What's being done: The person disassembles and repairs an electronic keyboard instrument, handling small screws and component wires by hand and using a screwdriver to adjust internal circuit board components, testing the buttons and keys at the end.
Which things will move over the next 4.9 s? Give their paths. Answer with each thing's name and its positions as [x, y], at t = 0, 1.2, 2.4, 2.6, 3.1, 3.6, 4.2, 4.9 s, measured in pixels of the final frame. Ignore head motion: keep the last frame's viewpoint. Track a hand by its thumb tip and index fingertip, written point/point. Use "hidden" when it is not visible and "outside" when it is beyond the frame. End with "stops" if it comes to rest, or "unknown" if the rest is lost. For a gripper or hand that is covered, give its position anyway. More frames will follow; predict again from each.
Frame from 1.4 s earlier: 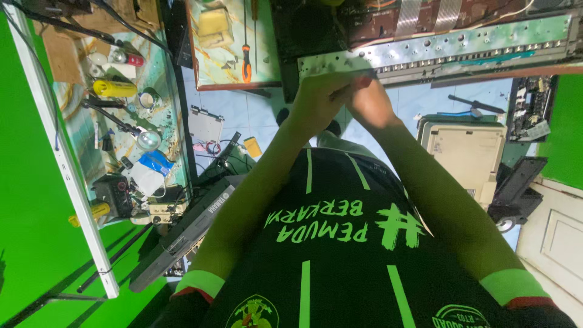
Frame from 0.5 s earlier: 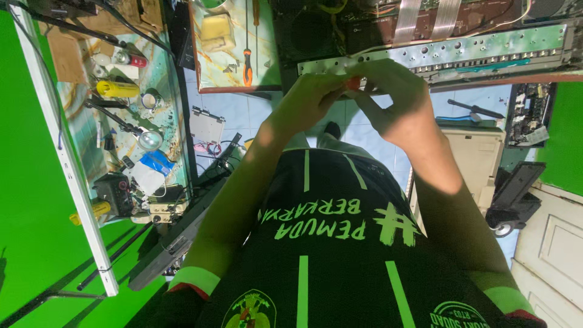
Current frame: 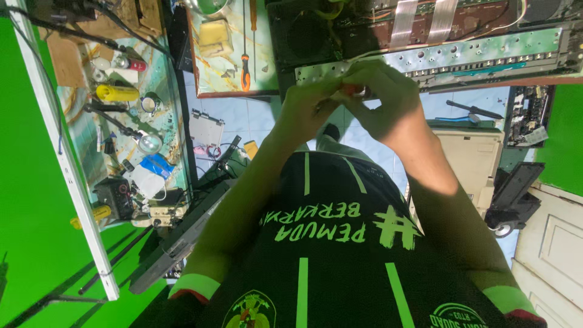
orange-handled screwdriver: [350, 89] [346, 90] [331, 99] [338, 105] [341, 98] [346, 93] [354, 81] [337, 89]
left hand: [340, 100]/[346, 80] [337, 100]/[347, 75] [333, 106]/[340, 91] [339, 114]/[346, 100] [337, 105]/[342, 86] [343, 100]/[349, 85] [342, 93]/[350, 75] [334, 98]/[343, 84]
right hand: [337, 97]/[347, 79] [331, 96]/[346, 80] [342, 108]/[334, 86] [343, 110]/[336, 90] [337, 105]/[346, 93] [344, 99]/[346, 79] [347, 89]/[357, 77] [330, 101]/[332, 88]

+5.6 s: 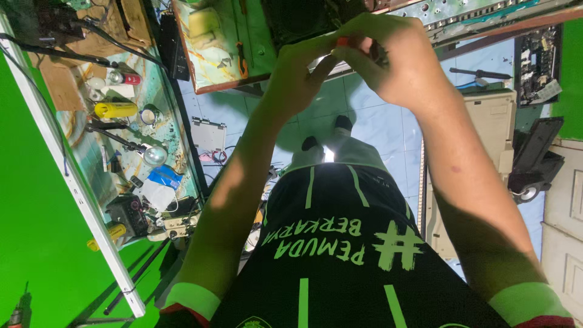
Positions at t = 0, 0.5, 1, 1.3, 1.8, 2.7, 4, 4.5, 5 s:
orange-handled screwdriver: [343, 42] [348, 44] [349, 53] [348, 57] [341, 54] [354, 45] [346, 48] [325, 38] [316, 38]
left hand: [340, 55]/[342, 38] [346, 59]/[352, 34] [341, 70]/[348, 44] [347, 70]/[355, 45] [348, 64]/[347, 50] [350, 58]/[360, 33] [347, 57]/[353, 32] [337, 52]/[341, 31] [331, 41]/[332, 28]
right hand: [347, 52]/[347, 41] [351, 56]/[350, 40] [345, 62]/[351, 46] [341, 62]/[356, 50] [337, 51]/[355, 47] [359, 52]/[355, 35] [351, 55]/[356, 51] [392, 37]/[389, 26] [347, 75]/[346, 61]

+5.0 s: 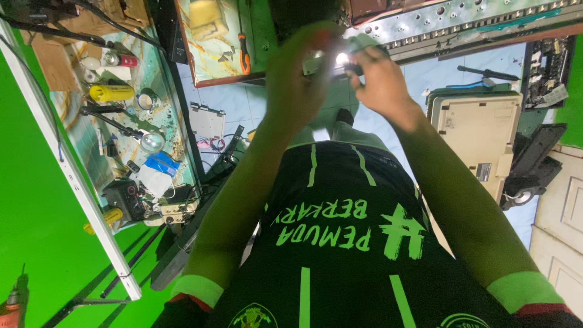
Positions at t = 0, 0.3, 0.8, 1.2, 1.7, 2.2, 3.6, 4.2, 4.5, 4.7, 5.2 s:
orange-handled screwdriver: [322, 41] [301, 48] [317, 66] [320, 69] [315, 71] [310, 89] [319, 74] [309, 73] [294, 98] [292, 113] [325, 125]
left hand: [338, 45]/[339, 32] [309, 53]/[307, 43] [317, 70]/[315, 57] [318, 66]/[315, 55] [318, 71]/[312, 55] [308, 89]/[306, 67] [321, 70]/[321, 62] [312, 72]/[309, 56] [298, 98]/[301, 88] [291, 105]/[301, 98] [305, 132]/[300, 122]
right hand: [352, 73]/[352, 58] [341, 70]/[344, 56] [340, 68]/[343, 51] [337, 67]/[338, 51] [333, 79]/[340, 51] [344, 84]/[348, 59] [342, 70]/[333, 55] [349, 71]/[346, 54] [346, 103]/[337, 89] [332, 128]/[324, 116] [372, 124]/[369, 119]

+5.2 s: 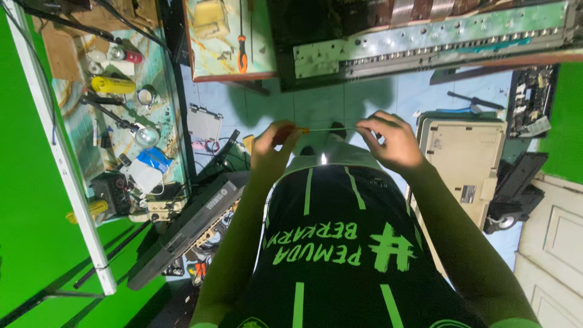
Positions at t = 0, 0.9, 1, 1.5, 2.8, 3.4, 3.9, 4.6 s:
orange-handled screwdriver: [314, 130] [313, 131] [322, 121] [368, 67] hidden hidden [349, 75] [349, 75]
left hand: [295, 135]/[292, 126] [287, 136]/[285, 124] [296, 128]/[293, 113] [348, 94]/[336, 62] [369, 86]/[343, 56] [385, 99]/[366, 63] [379, 100]/[368, 64] [369, 95]/[350, 58]
right hand: [359, 133]/[357, 127] [367, 133]/[364, 130] [378, 122]/[375, 119] [422, 64]/[421, 58] [412, 88]/[421, 54] [425, 82]/[438, 50] [419, 82]/[428, 51] [420, 81]/[430, 50]

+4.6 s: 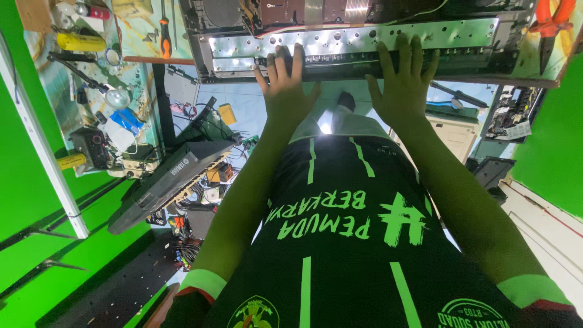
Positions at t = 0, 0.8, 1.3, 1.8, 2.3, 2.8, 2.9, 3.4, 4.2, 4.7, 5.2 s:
left hand: [318, 85]/[295, 45] [325, 87]/[318, 43] [331, 88]/[312, 43] [339, 91]/[339, 44] [336, 87]/[340, 44] [334, 87]/[340, 43] [334, 88]/[339, 43] [334, 89]/[334, 47] [337, 89]/[335, 46] [332, 88]/[322, 45] [312, 86]/[289, 56]
right hand: [369, 76]/[383, 43] [335, 85]/[343, 49] [365, 79]/[387, 46] [385, 77]/[414, 44] [384, 78]/[414, 41] [383, 78]/[413, 41] [383, 78]/[413, 42] [388, 79]/[426, 38] [353, 73]/[366, 40] [343, 73]/[353, 44] [306, 88]/[312, 47]

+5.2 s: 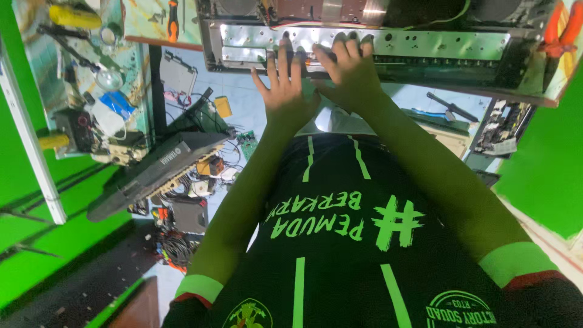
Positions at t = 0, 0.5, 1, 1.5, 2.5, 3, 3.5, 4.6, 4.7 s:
left hand: [316, 85]/[296, 52] [310, 89]/[293, 44] [277, 86]/[237, 50] [255, 81]/[238, 54] outside outside outside outside outside
right hand: [311, 86]/[320, 46] [306, 84]/[317, 45] [284, 73]/[272, 36] [275, 62]/[278, 54] outside outside outside outside outside

